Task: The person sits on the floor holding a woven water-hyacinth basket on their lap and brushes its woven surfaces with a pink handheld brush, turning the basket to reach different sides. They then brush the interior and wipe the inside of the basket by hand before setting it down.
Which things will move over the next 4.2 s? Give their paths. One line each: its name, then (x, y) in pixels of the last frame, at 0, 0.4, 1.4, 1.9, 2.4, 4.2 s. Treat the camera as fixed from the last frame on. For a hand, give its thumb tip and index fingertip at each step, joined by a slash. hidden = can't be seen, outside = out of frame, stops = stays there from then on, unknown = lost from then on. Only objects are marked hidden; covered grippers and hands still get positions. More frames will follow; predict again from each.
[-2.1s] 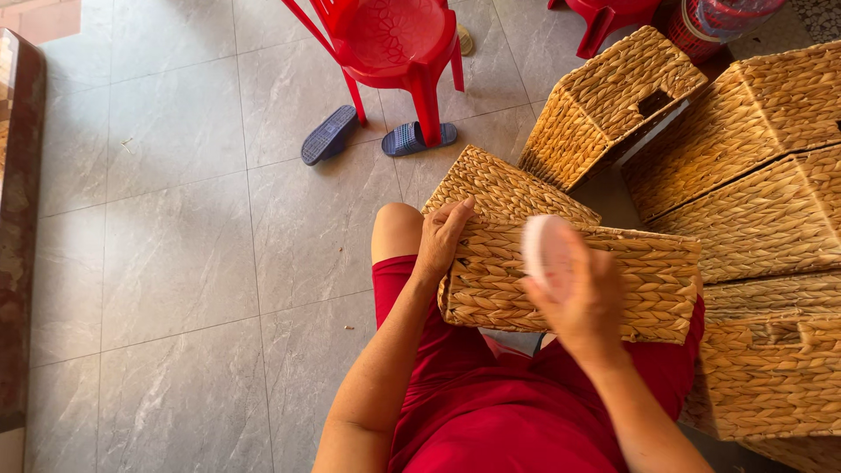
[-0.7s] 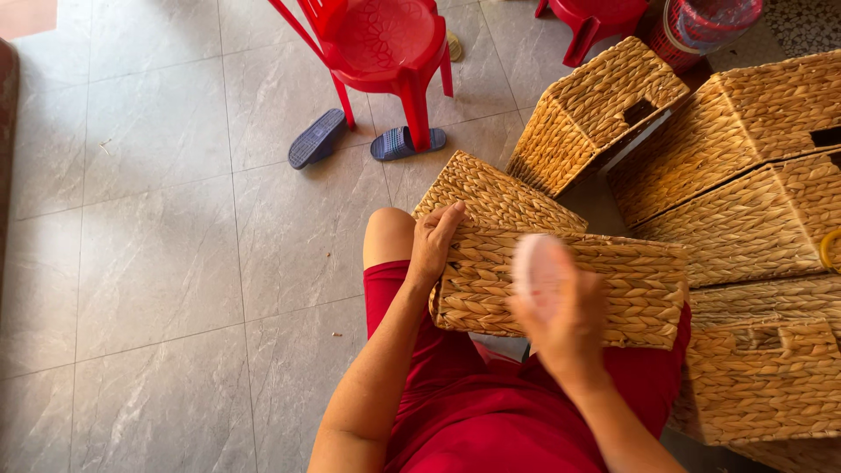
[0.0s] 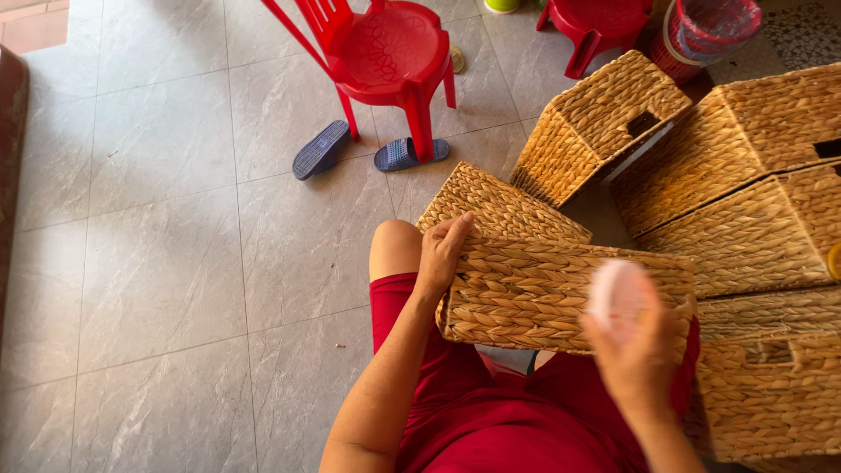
woven water-hyacinth basket: (565, 296) (565, 298) (570, 296) (571, 292) (568, 277) (554, 284)
pink oval handheld brush: (618, 302) (476, 318) (652, 311) (475, 313) hidden hidden
left hand: (466, 216)/(473, 239) (461, 217)/(464, 241) (467, 216)/(480, 229) (471, 210)/(482, 221) (484, 204)/(494, 208) (479, 208)/(487, 204)
right hand: (586, 318)/(642, 276) (474, 350)/(491, 289) (615, 327)/(662, 281) (472, 342)/(488, 282) unknown

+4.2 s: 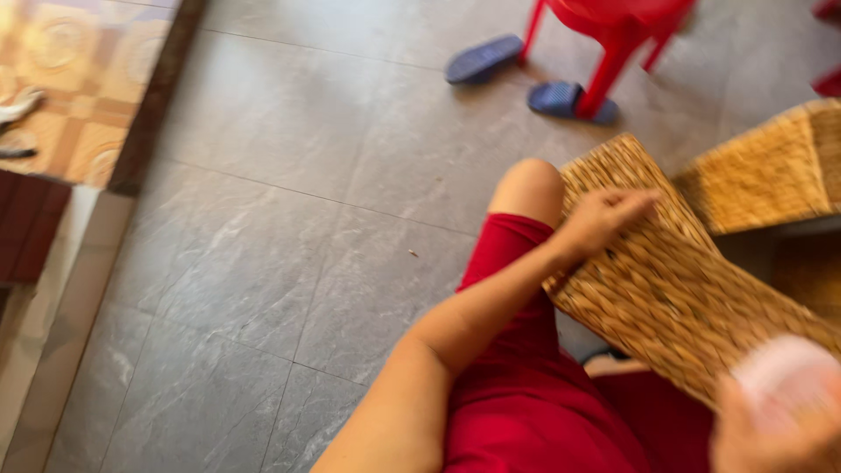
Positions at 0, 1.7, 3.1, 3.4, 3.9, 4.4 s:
woven water-hyacinth basket: (690, 315) (679, 315) (693, 332) (706, 335) stops
pink oval handheld brush: hidden (824, 373) outside (723, 331) outside (644, 319)
left hand: (656, 195)/(661, 196) outside (686, 248)/(644, 241) (693, 245)/(652, 238) (682, 251)/(646, 245) (678, 241)/(632, 241)

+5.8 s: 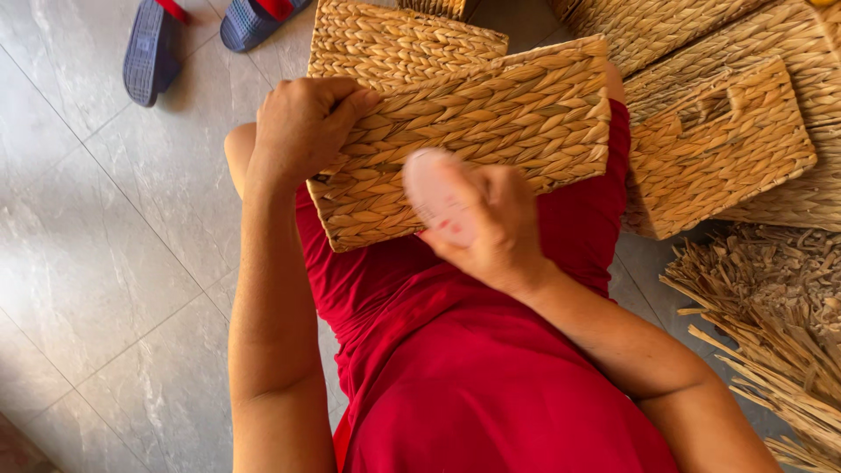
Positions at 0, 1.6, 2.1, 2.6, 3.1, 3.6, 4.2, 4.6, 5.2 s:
woven water-hyacinth basket: (460, 138) (510, 101) (490, 126) (475, 133) (476, 127) (481, 134) (490, 119) stops
pink oval handheld brush: (442, 197) (726, 82) (646, 118) (555, 115) (399, 218) (480, 175) (597, 115) (451, 191) (414, 220)
left hand: (373, 91)/(358, 112) (421, 22)/outside (383, 65)/(389, 115) (383, 96)/(376, 138) (374, 97)/(364, 138) (379, 96)/(384, 127) (394, 70)/(388, 113) (391, 73)/(384, 116) (388, 69)/(385, 108)
right hand: (443, 229)/(460, 165) (737, 121)/(755, 68) (627, 141)/(688, 76) (531, 143)/(576, 89) (414, 245)/(414, 188) (473, 208)/(505, 151) (557, 145)/(617, 89) (454, 219)/(468, 158) (420, 249)/(418, 184)

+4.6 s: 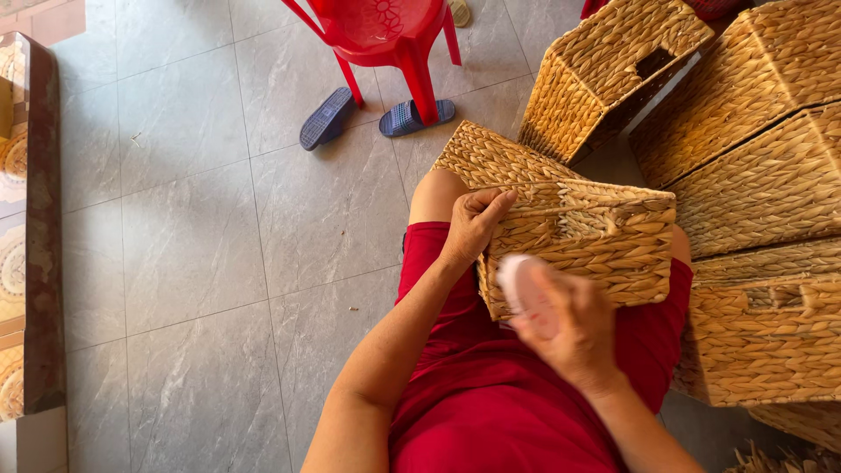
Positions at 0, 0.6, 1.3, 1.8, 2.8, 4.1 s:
pink oval handheld brush: (528, 296) (490, 306) (508, 302) (678, 263) (508, 302) (786, 272)
left hand: (511, 193)/(493, 220) (510, 189)/(495, 215) (514, 187)/(497, 217) (513, 186)/(497, 215) (521, 195)/(500, 217) (400, 165)/(426, 172)
right hand: (521, 321)/(552, 273) (483, 334)/(506, 277) (503, 324)/(532, 273) (627, 278)/(691, 251) (501, 326)/(531, 273) (797, 295)/(799, 244)

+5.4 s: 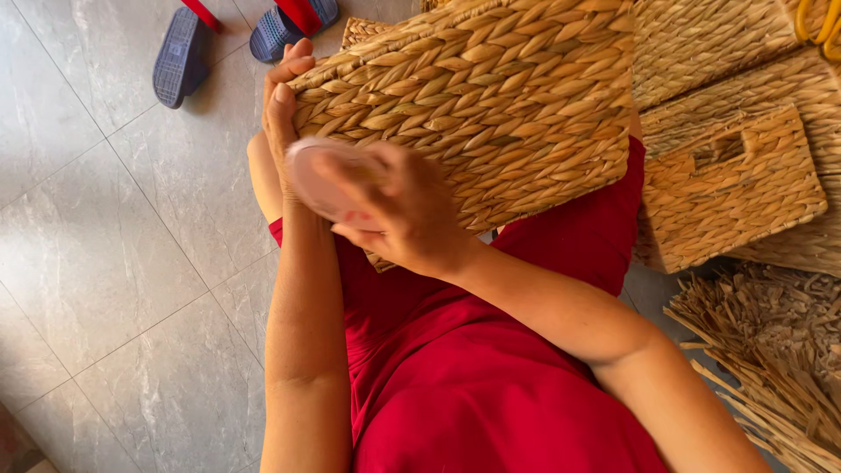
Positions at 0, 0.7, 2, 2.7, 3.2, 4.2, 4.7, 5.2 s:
woven water-hyacinth basket: (467, 118) (474, 131) (469, 127) (476, 126) (473, 115) (471, 125) (465, 128) (449, 133)
pink oval handheld brush: (335, 184) (376, 161) (620, 125) (602, 115) (345, 189) (605, 17) (392, 204) (729, 145)
left hand: (279, 90)/(308, 67) (283, 82)/(316, 66) (284, 75)/(314, 60) (287, 72)/(317, 57) (279, 72)/(314, 59) (285, 77)/(324, 59) (273, 82)/(305, 64) (264, 76)/(299, 59)
right hand: (354, 213)/(353, 154) (388, 191)/(390, 135) (583, 150)/(635, 98) (576, 142)/(627, 89) (375, 213)/(362, 155) (593, 35)/outside (393, 241)/(392, 182) (683, 167)/(770, 136)

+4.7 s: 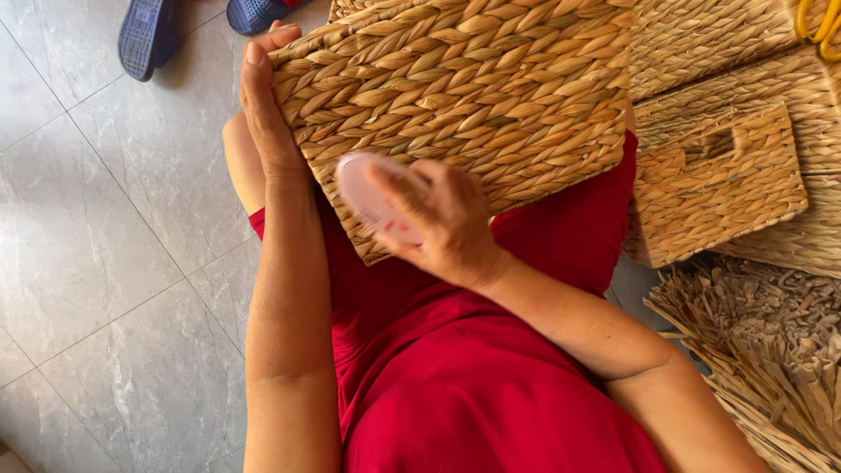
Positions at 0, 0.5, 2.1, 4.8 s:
pink oval handheld brush: (381, 198) (714, 146) (689, 210) (689, 210)
left hand: (251, 58)/(286, 39) (239, 52)/(280, 34) (456, 82)/(458, 67) unknown
right hand: (381, 233)/(381, 173) (674, 163)/(762, 134) (760, 52)/(765, 35) unknown

